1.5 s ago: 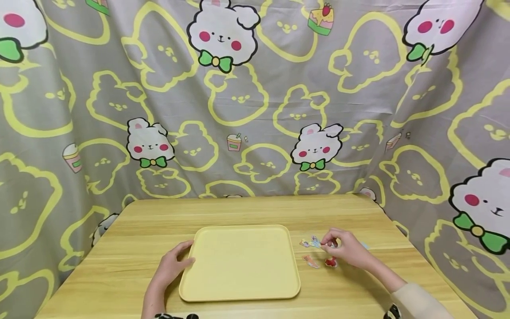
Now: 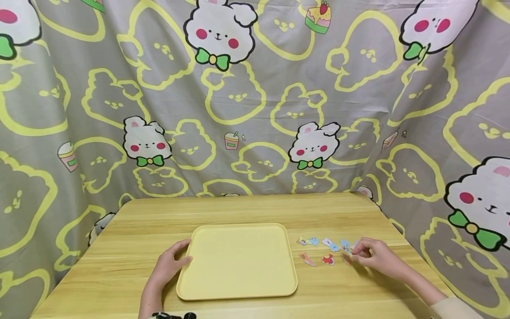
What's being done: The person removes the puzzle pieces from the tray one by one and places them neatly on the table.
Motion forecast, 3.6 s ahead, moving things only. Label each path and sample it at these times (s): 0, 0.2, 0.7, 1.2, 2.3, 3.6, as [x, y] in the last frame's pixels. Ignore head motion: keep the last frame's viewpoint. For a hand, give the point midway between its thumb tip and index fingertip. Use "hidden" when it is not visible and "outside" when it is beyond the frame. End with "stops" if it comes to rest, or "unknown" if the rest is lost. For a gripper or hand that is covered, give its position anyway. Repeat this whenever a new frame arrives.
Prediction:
blue-gray sea animal puzzle piece: [347, 252] [352, 253] [356, 257] [361, 258] [361, 259] hidden
right hand: [357, 259] [360, 261] [365, 264] [369, 267] [369, 267] unknown

